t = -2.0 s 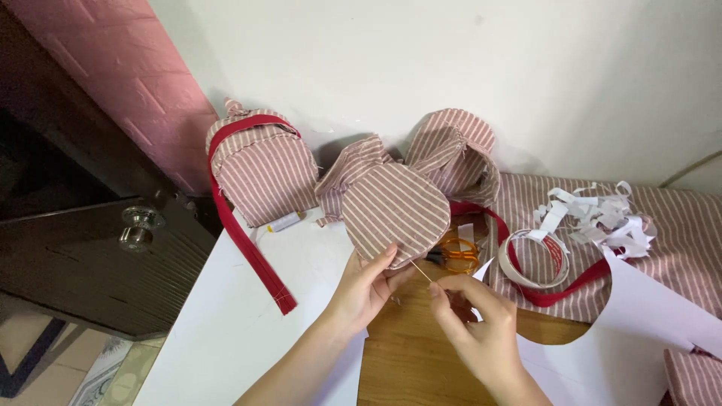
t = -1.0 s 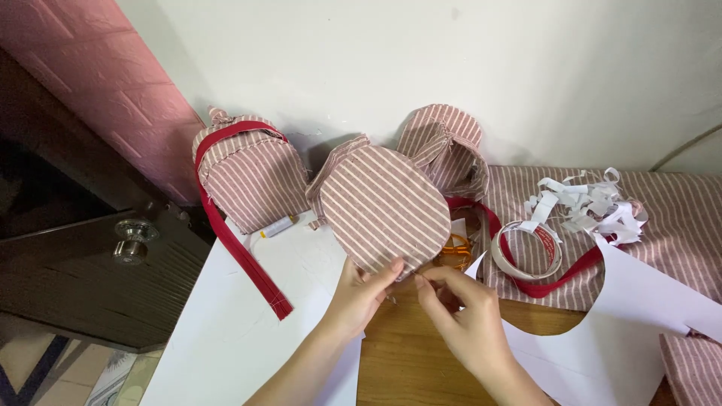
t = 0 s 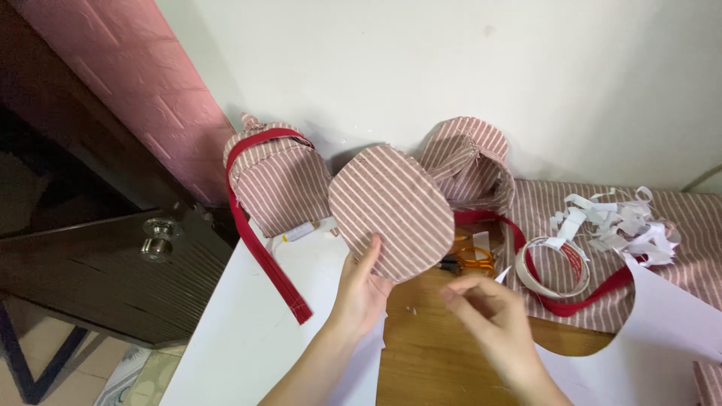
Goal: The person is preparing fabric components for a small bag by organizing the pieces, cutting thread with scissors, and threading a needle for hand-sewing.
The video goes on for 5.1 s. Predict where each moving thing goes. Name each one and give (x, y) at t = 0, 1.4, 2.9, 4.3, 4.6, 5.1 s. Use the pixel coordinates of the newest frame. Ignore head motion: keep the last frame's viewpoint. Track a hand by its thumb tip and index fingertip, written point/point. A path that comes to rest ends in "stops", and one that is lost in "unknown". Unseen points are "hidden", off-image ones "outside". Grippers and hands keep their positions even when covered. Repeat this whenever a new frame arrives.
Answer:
oval pink striped fabric piece: (391, 212) (414, 239) (405, 225) (414, 257) (416, 261) (428, 251)
sewing needle with thread: (443, 288) (489, 285) (460, 268) (478, 255) (480, 254) (498, 249)
left hand: (376, 241)/(382, 221) (398, 251)/(393, 225) (392, 247)/(365, 218) (379, 246)/(381, 250) (385, 249)/(386, 247) (401, 252)/(397, 227)
right hand: (444, 299)/(443, 294) (487, 292)/(494, 302) (468, 274)/(463, 271) (483, 270)/(481, 263) (483, 271)/(483, 263) (502, 264)/(496, 257)

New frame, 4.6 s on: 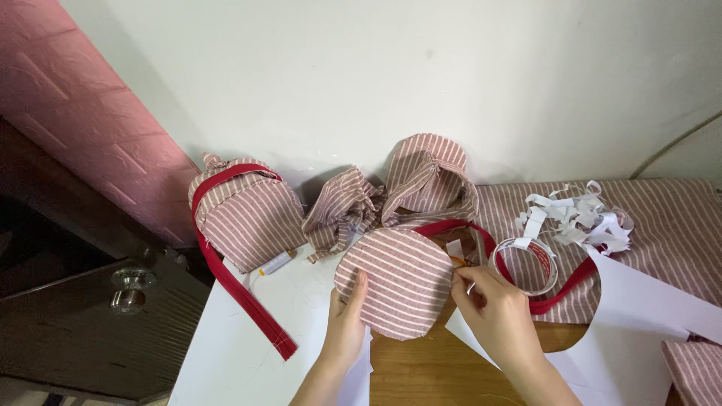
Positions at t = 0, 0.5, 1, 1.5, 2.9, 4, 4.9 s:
oval pink striped fabric piece: (394, 282) (403, 271) (416, 308) (421, 319) (407, 301) stops
sewing needle with thread: (453, 267) (468, 261) (463, 260) (457, 265) (473, 261) (472, 265) (465, 268)
left hand: (361, 275)/(364, 271) (376, 277)/(372, 251) (384, 283)/(383, 260) (396, 290)/(403, 273) (375, 274)/(383, 262) (370, 273)/(379, 260) (369, 271)/(377, 259)
right hand: (458, 284)/(457, 276) (474, 275)/(468, 269) (475, 270)/(465, 263) (470, 273)/(460, 267) (485, 266)/(479, 263) (488, 268)/(483, 264) (480, 271)/(473, 270)

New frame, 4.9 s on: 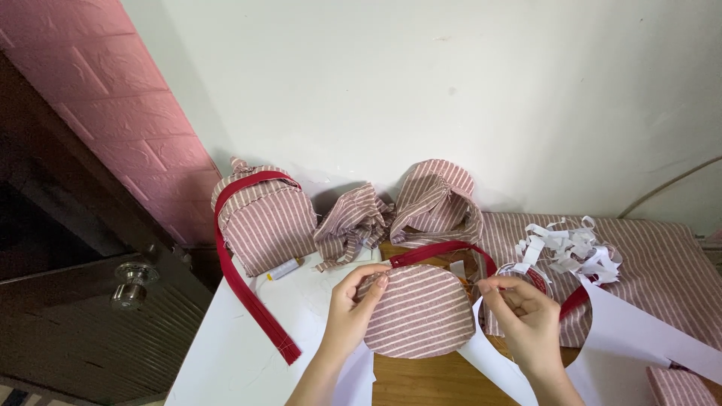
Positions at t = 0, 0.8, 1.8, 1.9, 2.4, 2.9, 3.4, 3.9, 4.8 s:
sewing needle with thread: (473, 284) (477, 284) (475, 286) (474, 286) (466, 288) (464, 287) (462, 288) (468, 286) (449, 292)
left hand: (384, 279)/(391, 269) (378, 274)/(385, 264) (378, 276)/(385, 265) (378, 277)/(385, 264) (380, 278)/(387, 267) (379, 277)/(385, 268) (378, 275)/(385, 266) (387, 287)/(391, 284) (404, 299)/(413, 284)
right hand: (487, 288)/(480, 286) (494, 289)/(491, 283) (489, 292)/(485, 289) (489, 292)/(484, 289) (481, 289)/(474, 292) (474, 291)/(465, 294) (471, 295)/(462, 295) (480, 288)/(473, 285) (461, 304)/(453, 295)

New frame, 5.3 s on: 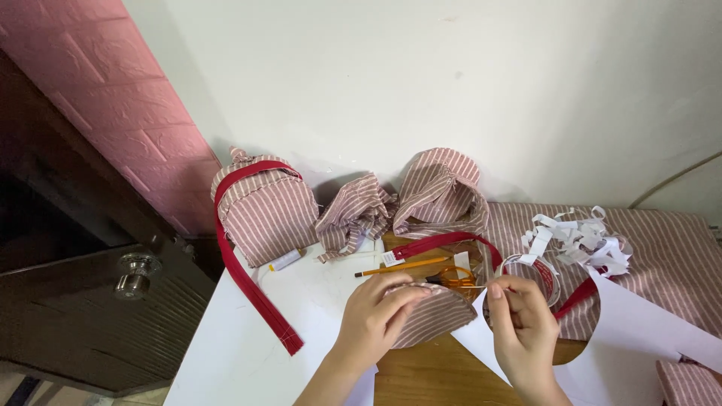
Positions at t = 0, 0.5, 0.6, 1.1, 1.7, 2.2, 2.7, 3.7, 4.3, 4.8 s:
sewing needle with thread: (476, 288) (465, 298) (465, 298) (461, 299) (449, 298) (447, 290) (447, 290) (442, 292) (464, 291) (458, 297)
left hand: (414, 300)/(423, 292) (420, 304)/(429, 302) (419, 303)/(428, 301) (420, 305)/(428, 301) (424, 304)/(429, 297) (415, 296)/(417, 282) (409, 294)/(412, 282) (416, 298)/(417, 280) (430, 307)/(425, 296) (426, 305)/(426, 303)
right hand: (494, 292)/(489, 290) (478, 303)/(479, 301) (477, 304)/(477, 303) (473, 305)/(474, 301) (462, 303)/(458, 302) (457, 298)/(453, 299) (458, 302)/(451, 293) (456, 302)/(447, 292) (478, 297)/(472, 289) (473, 303)/(467, 294)

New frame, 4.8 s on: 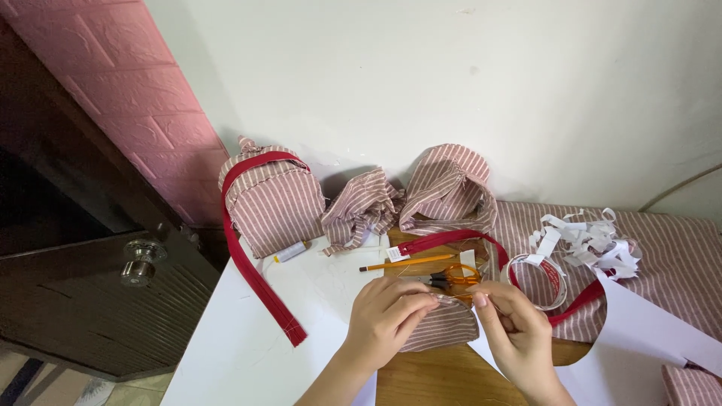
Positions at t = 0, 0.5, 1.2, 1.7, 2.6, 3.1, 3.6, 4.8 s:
oval pink striped fabric piece: (435, 324) (437, 322) (438, 323) (438, 323) (437, 325) (438, 325) (436, 324) (416, 300)
sewing needle with thread: (464, 295) (461, 296) (461, 299) (458, 299) (456, 299) (452, 297) (463, 295) (480, 276)
left hand: (431, 302)/(433, 300) (433, 303)/(432, 302) (433, 303)/(433, 305) (432, 304)/(433, 305) (439, 309)/(433, 301) (436, 302)/(432, 293) (432, 300)/(426, 293) (377, 256)/(383, 256)
right hand: (479, 302)/(473, 292) (475, 304)/(472, 293) (478, 309)/(475, 297) (473, 312)/(470, 300) (472, 306)/(467, 300) (466, 303)/(460, 298) (478, 299)/(471, 290) (499, 287)/(496, 277)

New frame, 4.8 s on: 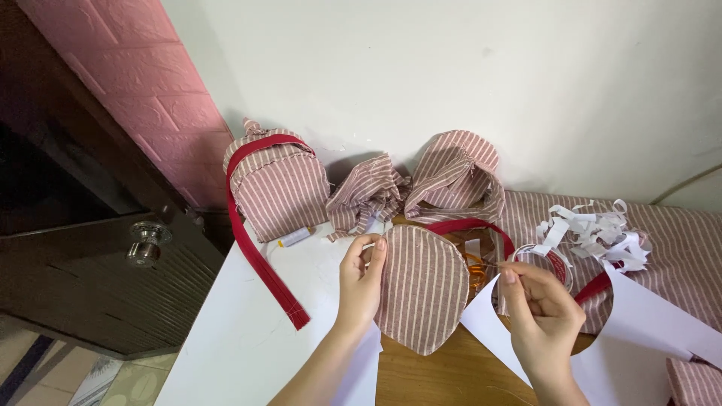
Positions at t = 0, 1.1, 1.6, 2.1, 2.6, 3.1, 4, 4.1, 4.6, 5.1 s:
oval pink striped fabric piece: (421, 288) (424, 286) (424, 284) (423, 281) (424, 282) (426, 285) (396, 263) (392, 258) (405, 290) (412, 315)
sewing needle with thread: (487, 265) (482, 266) (480, 265) (482, 263) (478, 264) (479, 261) (490, 212) (501, 197) (486, 250) (461, 256)
left hand: (382, 242)/(388, 243) (389, 250)/(392, 244) (388, 250)/(390, 242) (385, 249)/(386, 241) (386, 249)/(388, 241) (389, 249)/(393, 242) (347, 231)/(361, 229) (346, 231)/(355, 228) (381, 253)/(388, 238) (427, 231)/(473, 213)
right hand: (507, 276)/(504, 266) (502, 278)/(498, 268) (498, 278)/(496, 267) (500, 278)/(499, 267) (495, 273)/(488, 268) (496, 268)/(484, 265) (505, 212)/(494, 214) (514, 197)/(506, 204) (508, 275)/(494, 261) (477, 272)/(461, 266)

